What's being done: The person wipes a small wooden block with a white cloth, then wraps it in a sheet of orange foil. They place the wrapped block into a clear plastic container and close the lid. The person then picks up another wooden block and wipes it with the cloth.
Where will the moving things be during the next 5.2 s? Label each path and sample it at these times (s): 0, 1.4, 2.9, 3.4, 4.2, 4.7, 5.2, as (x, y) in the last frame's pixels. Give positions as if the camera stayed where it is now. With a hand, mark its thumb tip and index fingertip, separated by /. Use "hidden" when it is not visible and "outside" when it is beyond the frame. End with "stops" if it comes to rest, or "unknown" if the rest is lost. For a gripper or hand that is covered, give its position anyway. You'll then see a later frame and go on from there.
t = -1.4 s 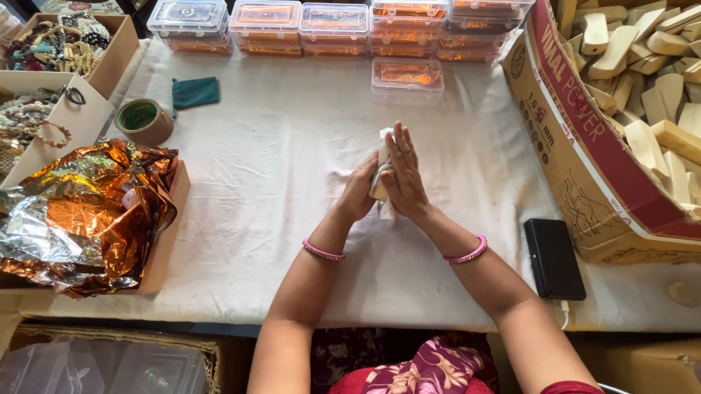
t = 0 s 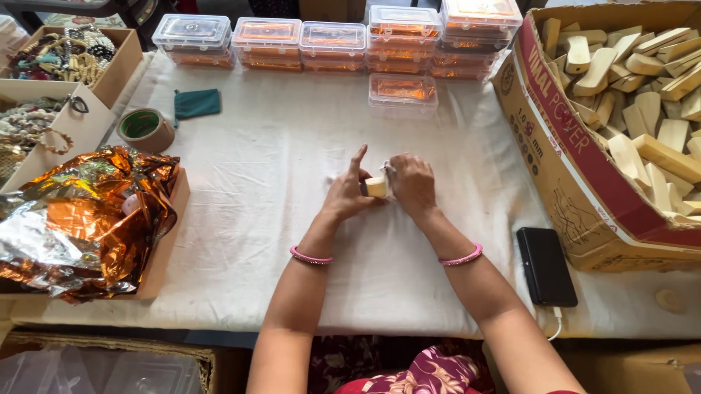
small wooden block: (376, 187) (348, 158) (379, 164) (386, 166) (379, 168) (368, 176) (365, 174)
white cloth: (390, 175) (350, 171) (384, 149) (392, 155) (400, 147) (395, 151) (378, 153)
left hand: (385, 205)/(364, 143) (334, 159)/(357, 153) (379, 174)/(376, 148) (384, 179)/(384, 153) (383, 177)/(383, 151) (371, 188)/(350, 142) (357, 173)/(353, 140)
right hand: (387, 168)/(394, 162) (347, 204)/(338, 190) (400, 164)/(390, 154) (404, 161)/(399, 153) (401, 163)/(392, 154) (386, 173)/(380, 163) (372, 187)/(361, 177)

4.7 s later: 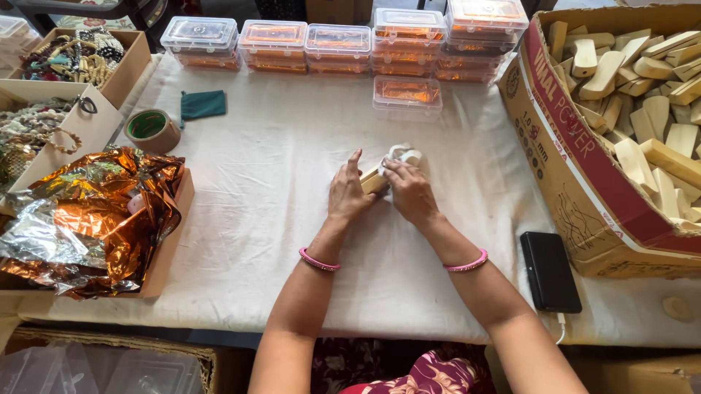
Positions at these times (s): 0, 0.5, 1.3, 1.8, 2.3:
small wooden block: (373, 181) (371, 179) (368, 175) (364, 169) (360, 163)
white cloth: (402, 156) (384, 158) (389, 152) (386, 158) (380, 157)
left hand: (377, 193)/(357, 147) (363, 177)/(360, 145) (363, 160)/(375, 151) (385, 178)/(383, 159) (355, 161)/(361, 145)
right hand: (392, 179)/(386, 168) (378, 192)/(367, 182) (386, 182)/(382, 166) (400, 176)/(387, 165) (374, 187)/(367, 178)

